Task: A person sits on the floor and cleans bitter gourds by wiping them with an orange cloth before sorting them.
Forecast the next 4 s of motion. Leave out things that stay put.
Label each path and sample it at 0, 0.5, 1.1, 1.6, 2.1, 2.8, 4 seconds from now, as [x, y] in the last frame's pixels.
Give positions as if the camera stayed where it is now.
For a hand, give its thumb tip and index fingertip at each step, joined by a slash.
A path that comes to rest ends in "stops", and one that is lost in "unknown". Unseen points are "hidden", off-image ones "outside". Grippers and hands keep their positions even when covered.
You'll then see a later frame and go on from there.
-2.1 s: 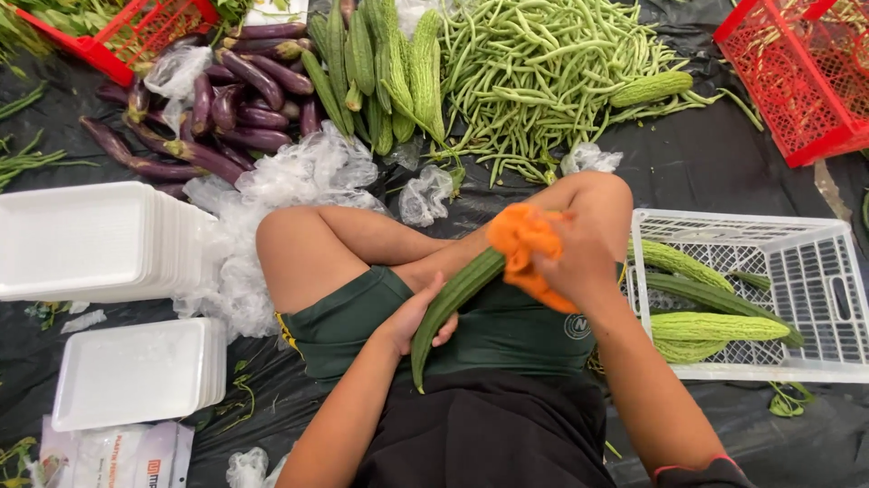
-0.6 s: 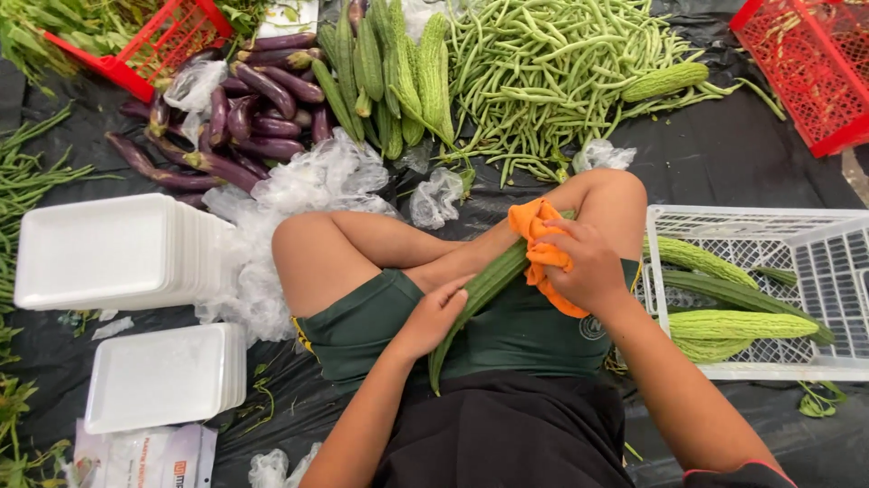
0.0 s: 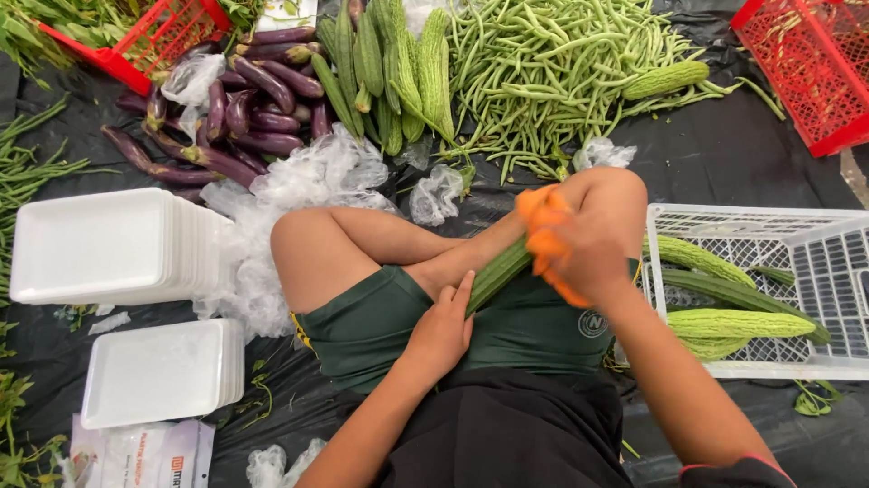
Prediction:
long dark green ridged gourd: [489, 282] [483, 286] [479, 285] [470, 285] [464, 268] [399, 231] [401, 263]
orange cloth: [547, 241] [501, 262] [495, 264] [499, 255] [552, 226] [527, 221] [474, 257]
left hand: [468, 313]/[467, 273] [469, 312]/[465, 276] [465, 314]/[463, 278] [466, 310]/[456, 275] [453, 306]/[442, 269] [462, 283]/[451, 262] [339, 226]/[374, 230]
right hand: [549, 252]/[542, 233] [505, 282]/[500, 267] [499, 288]/[490, 270] [491, 282]/[486, 266] [554, 228]/[552, 198] [479, 240]/[502, 203] [459, 314]/[447, 297]

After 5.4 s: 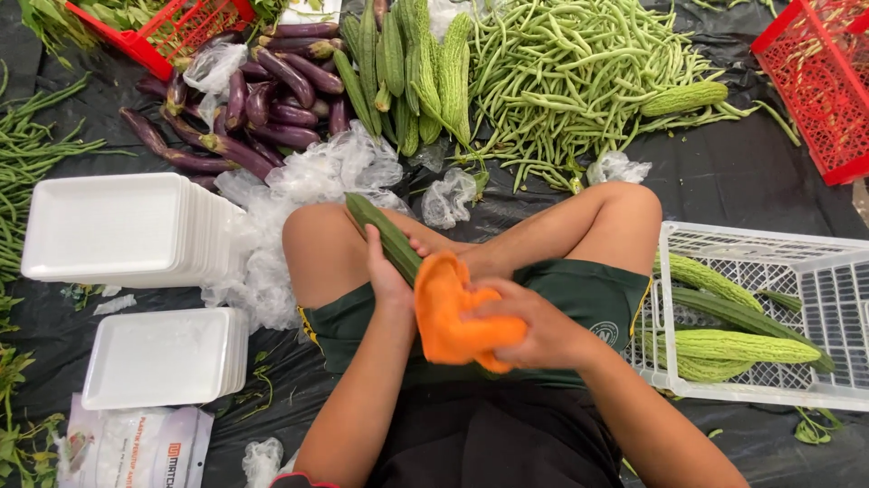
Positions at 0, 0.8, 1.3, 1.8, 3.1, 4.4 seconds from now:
long dark green ridged gourd: [407, 264] [390, 267] [422, 266] [409, 262] [402, 284] [411, 282]
orange cloth: [459, 314] [466, 328] [489, 310] [495, 329] [485, 353] [469, 307]
left hand: [365, 223]/[401, 234] [324, 218]/[374, 208] [364, 213]/[414, 208] [348, 209]/[393, 206] [326, 213]/[352, 204] [351, 216]/[386, 201]
right hand: [490, 346]/[465, 315] [500, 343]/[475, 307] [484, 308]/[472, 301] [485, 324]/[467, 285] [489, 393]/[474, 372] [436, 312]/[446, 304]

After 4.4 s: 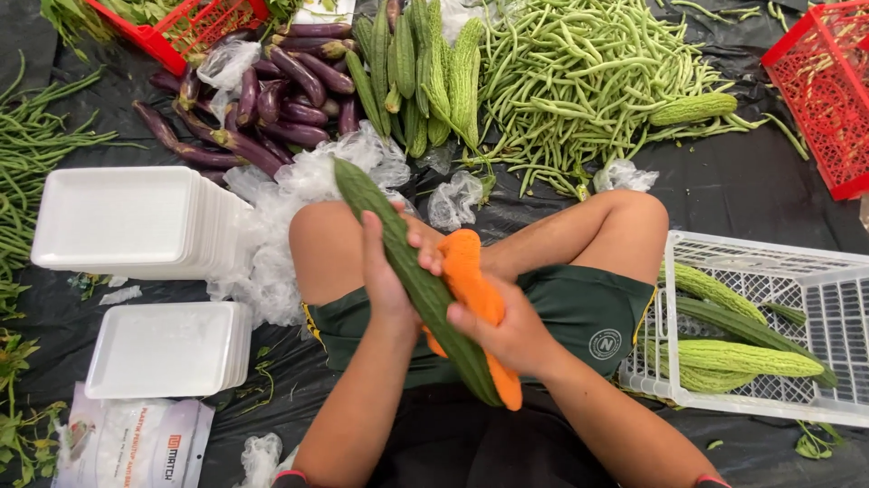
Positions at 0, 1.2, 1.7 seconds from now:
long dark green ridged gourd: [418, 282] [397, 256] [439, 261]
orange cloth: [475, 309] [466, 313] [477, 339]
left hand: [361, 214]/[395, 201] [334, 203]/[361, 191] [380, 183]/[412, 182]
right hand: [443, 313]/[452, 306] [459, 377]/[454, 309] [479, 378]/[471, 311]

